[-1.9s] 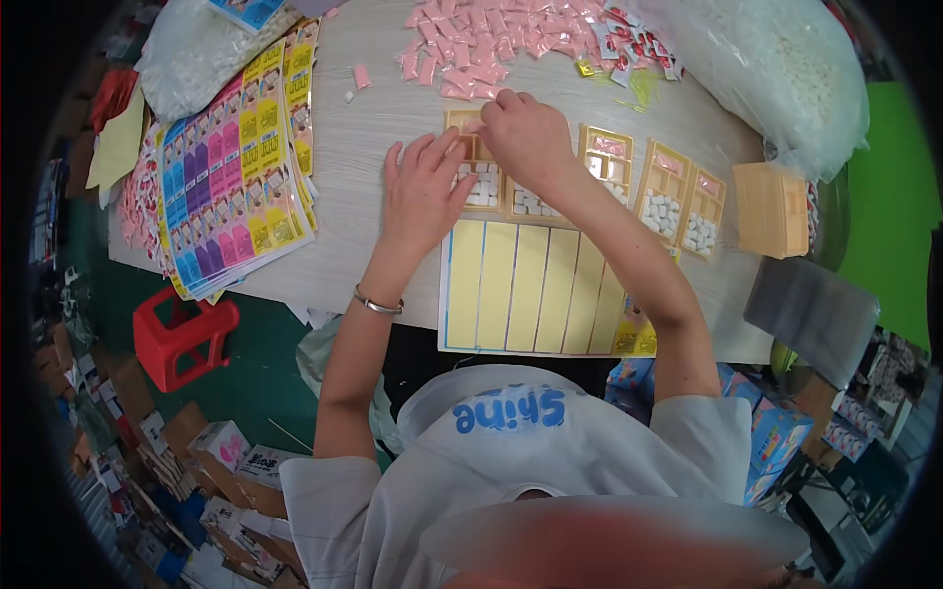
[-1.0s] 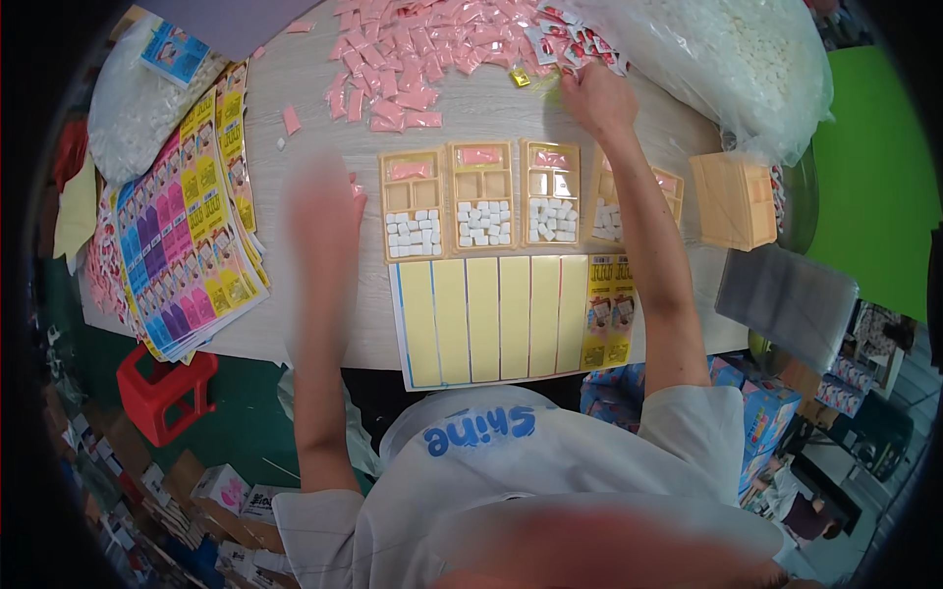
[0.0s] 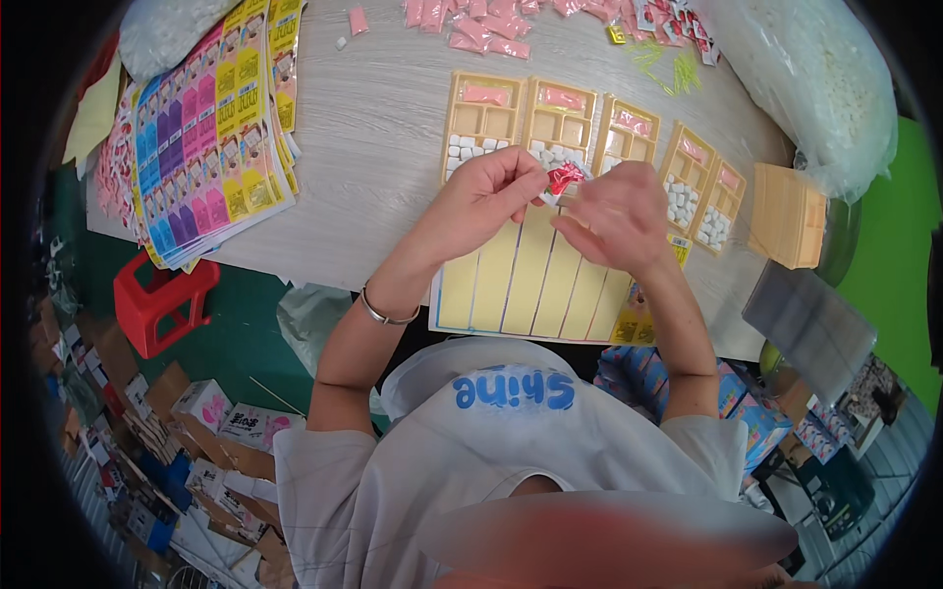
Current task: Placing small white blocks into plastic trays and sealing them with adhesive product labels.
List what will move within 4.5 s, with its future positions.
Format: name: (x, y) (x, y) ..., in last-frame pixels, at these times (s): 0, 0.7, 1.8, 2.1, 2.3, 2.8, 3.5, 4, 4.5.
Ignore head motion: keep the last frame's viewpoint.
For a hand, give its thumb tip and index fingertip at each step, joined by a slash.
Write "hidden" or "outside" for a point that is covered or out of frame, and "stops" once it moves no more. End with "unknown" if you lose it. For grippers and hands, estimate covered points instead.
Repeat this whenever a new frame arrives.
beige plastic tray with white blocks: (625, 143) (625, 143) (625, 143) (625, 143) (625, 143) (625, 143) (637, 160) (612, 156) (595, 144)
strawberry print sachet: (564, 178) (487, 91) (505, 94) (508, 99) (505, 92) stops
strawberry print sachet: hidden hidden hidden (633, 18) (634, 19) (649, 125) (640, 127) (620, 119) (622, 117)
strawberry print sachet: hidden hidden hidden hidden hidden hidden (697, 28) (690, 122) (696, 150)
left hand: (541, 180)/(539, 193) (470, 89)/(457, 84) (503, 139)/(500, 97) (505, 154)/(509, 102) (515, 160)/(508, 98) (539, 157)/(524, 85) (641, 199)/(649, 140) (624, 199)/(635, 136) (666, 174)/(678, 155)
right hand: (572, 207)/(572, 190) (509, 82)/(523, 90) (595, 116)/(575, 106) (615, 91)/(602, 71) (635, 28)/(646, 21) (665, 146)/(659, 131) (699, 33)/(700, 29) (710, 111)/(703, 106) (709, 165)/(712, 165)

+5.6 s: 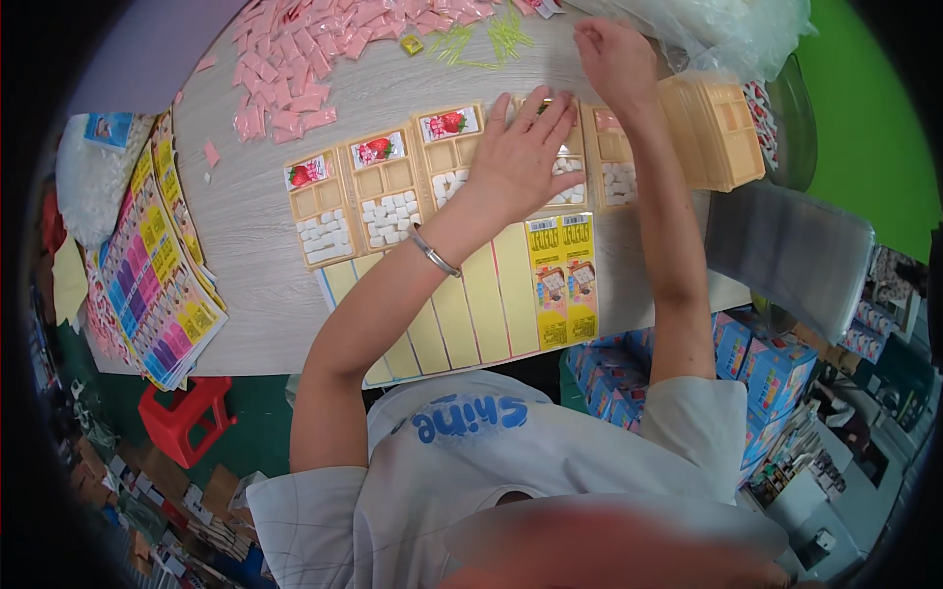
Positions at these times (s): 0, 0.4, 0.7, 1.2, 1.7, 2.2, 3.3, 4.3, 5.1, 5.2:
strawberry print sachet: hidden (556, 8) (624, 92) (605, 124) (626, 141) stops
clear plastic lid: hidden hidden hidden hidden (828, 259) (827, 260) (615, 165) (630, 172) stops
clear plastic lid: hidden hidden hidden hidden hidden hidden hidden (825, 255) (544, 162) (542, 160)
left hand: (579, 173)/(567, 108) (571, 178)/(558, 112) (562, 144)/(555, 129) (612, 191)/(605, 163) (630, 242)/(637, 174) (563, 335)/(578, 290) (611, 187)/(617, 145) (646, 247)/(647, 180) (522, 171)/(521, 126) (545, 180)/(556, 136)
right hand: (565, 34)/(575, 36) (568, 16)/(578, 13) (640, 84)/(639, 82) (625, 126)/(629, 120) (857, 276)/(857, 274) (854, 266)/(846, 259) (631, 163)/(640, 162) (848, 262)/(843, 256) (575, 165)/(580, 158) (592, 174)/(598, 162)

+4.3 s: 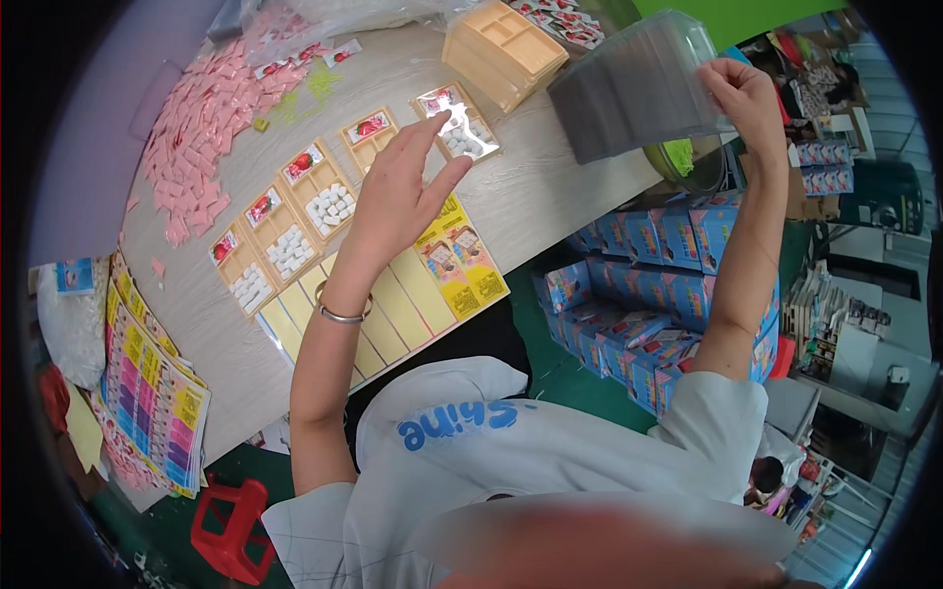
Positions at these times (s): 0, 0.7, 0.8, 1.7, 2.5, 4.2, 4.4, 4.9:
clear plastic lid: (663, 74) (380, 153) (377, 152) (386, 153) stops
clear plastic lid: hidden hidden hidden (666, 75) (320, 186) (328, 179) stops
clear plastic lid: hidden hidden hidden hidden hidden (455, 124) (284, 239) (287, 230)
left hand: (470, 163)/(448, 115) (373, 170)/(355, 138) (397, 168)/(387, 130) (389, 239)/(366, 195) (330, 198)/(295, 166) (352, 295)/(317, 253) (293, 263)/(270, 241) (336, 222)/(298, 190)
right hand: (702, 69)/(698, 70) (416, 145)/(420, 138) (430, 143)/(431, 132) (707, 64)/(701, 62) (355, 170)/(360, 155) (507, 149)/(499, 148) (308, 226)/(312, 227) (380, 166)/(370, 134)

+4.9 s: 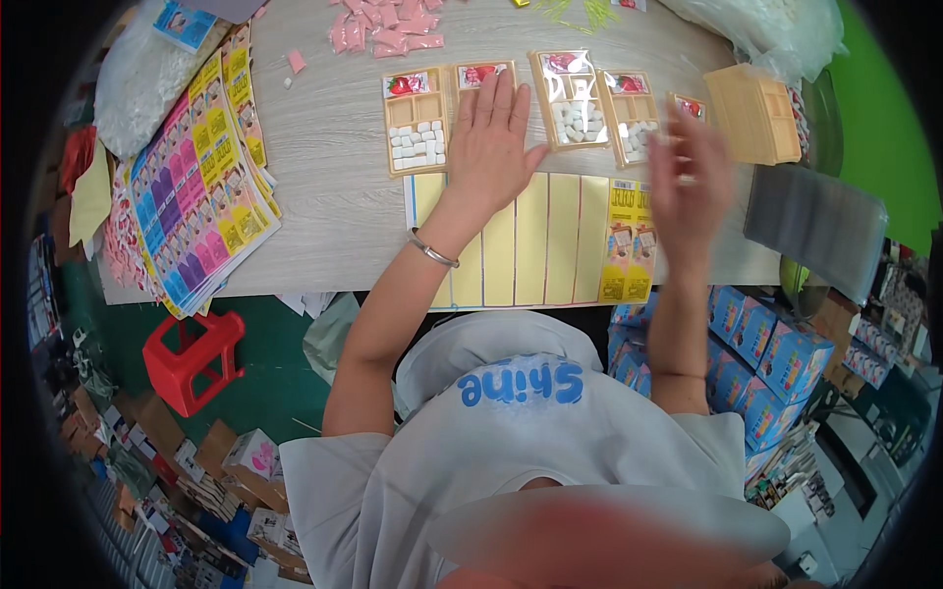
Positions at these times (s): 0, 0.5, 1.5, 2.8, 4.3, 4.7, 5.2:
beige plastic tray with white blocks: (414, 121) (414, 121) (414, 121) (436, 102) (414, 111) (435, 116) (420, 110)
clear plastic lid: (488, 110) (512, 98) stops
clear plastic lid: hidden (846, 234) (712, 239) (435, 102) (416, 114) (435, 122) (417, 115)
left hand: (544, 139)/(528, 84) (556, 154)/(524, 83) (567, 228)/(548, 139) (465, 100)/(410, 70) (452, 96)/(424, 57) (460, 124)/(448, 69) (449, 149)/(445, 88)
right hand: (664, 140)/(679, 111) (876, 246)/(874, 240) (800, 243)/(781, 237) (515, 211)/(511, 188) (506, 205)/(511, 166) (512, 203)/(517, 165) (484, 157)/(477, 131)

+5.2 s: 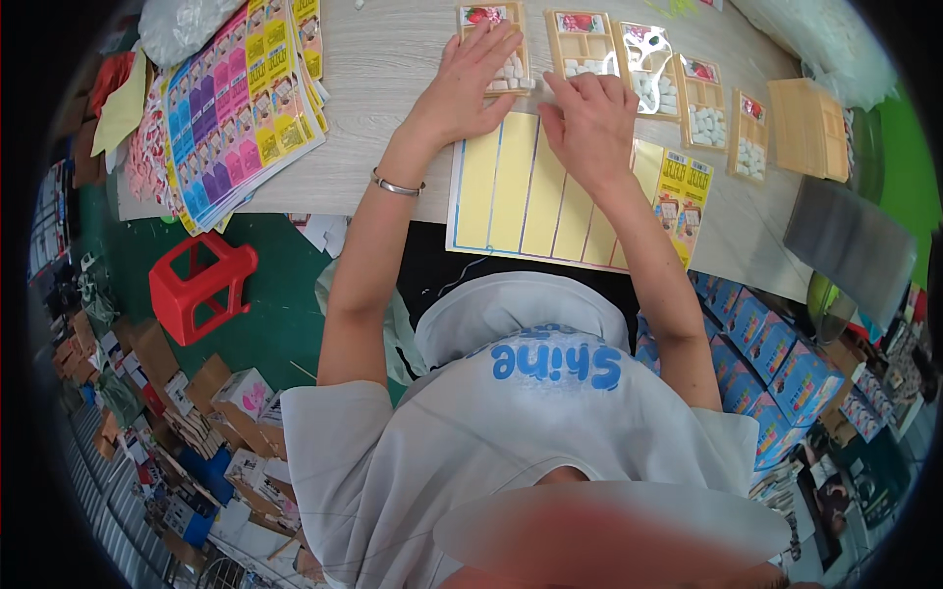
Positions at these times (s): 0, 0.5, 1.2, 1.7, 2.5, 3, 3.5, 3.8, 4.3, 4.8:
yellow label backing sheet: (572, 194) (572, 194) (572, 194) (572, 194) (572, 194) (572, 194) (576, 204) (554, 210) (504, 214) (495, 205)
yellow product label: (667, 206) (667, 206) (667, 206) (667, 206) (667, 206) (667, 206) (667, 206) (667, 206) (667, 206) (581, 211)
left hand: (513, 95)/(520, 35) (502, 64)/(505, 22) (494, 64)/(503, 22) (494, 78)/(506, 24) (510, 115)/(530, 63) (506, 119)/(523, 70) (542, 106)/(533, 49) (540, 160)/(532, 145) (529, 150)/(528, 145) (563, 144)/(561, 141)
right hand: (548, 108)/(547, 80) (539, 86)/(547, 75) (526, 63)/(530, 56) (530, 63)/(531, 57) (609, 159)/(610, 142) (591, 159)/(593, 143) (593, 157)/(601, 132) (611, 155)/(609, 146) (582, 152)/(584, 145) (593, 157)/(582, 134)

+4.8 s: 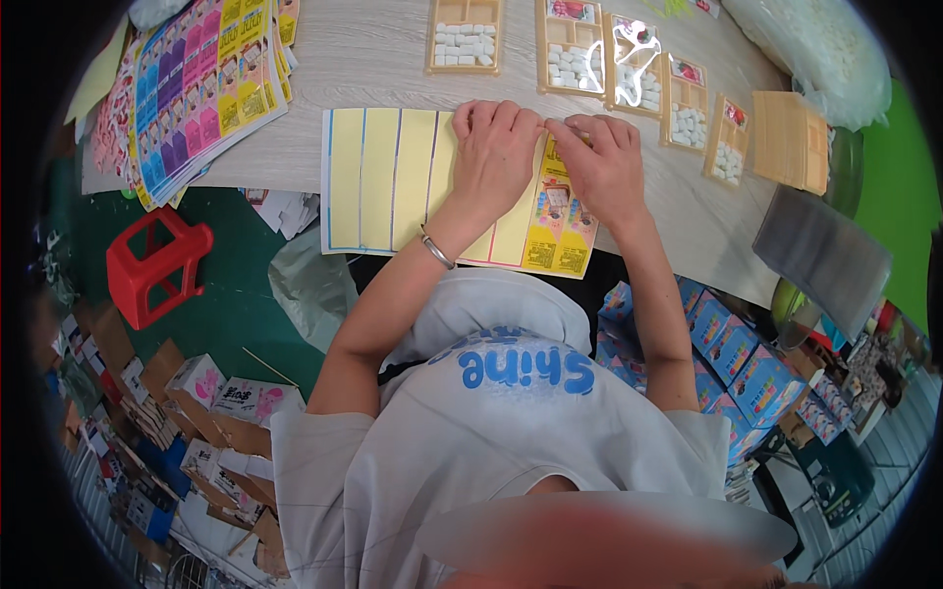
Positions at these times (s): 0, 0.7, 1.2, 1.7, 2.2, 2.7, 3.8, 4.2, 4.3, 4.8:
beige plastic tray with white blocks: (466, 28) (466, 28) (466, 28) (466, 28) (475, 22) (521, 56) (535, 173) outside outside outside
strawberry print sachet: outside outside outside outside outside (514, 2) (526, 136) outside hidden hidden
clear plastic lid: (466, 28) (466, 28) (466, 28) (466, 28) (475, 24) (521, 65) (530, 175) outside outside outside
yellow label backing sheet: (460, 188) (461, 192) (458, 165) (458, 165) (458, 165) (458, 165) (458, 165) (458, 165) (458, 165) (491, 163)
yellow product label: (551, 200) (585, 282) (508, 70) (473, 9) (477, 7) (526, 58) (540, 186) outside hidden hidden
left hand: (538, 130)/(536, 127) (535, 123)/(526, 116) (466, 120)/(478, 88) (450, 12)/(428, 22) (470, 19)/(442, 23) (497, 60)/(471, 27) (512, 174)/(527, 141) outside outside (545, 176)/(562, 116)
right hand: (568, 146)/(559, 121) (648, 325)/(651, 312) (567, 74)/(599, 55) (511, 10)/outside (506, 14)/outside (548, 71)/(560, 40) (540, 153)/(549, 123) (644, 138)/(652, 120) (625, 139)/(633, 120) (598, 166)/(611, 130)

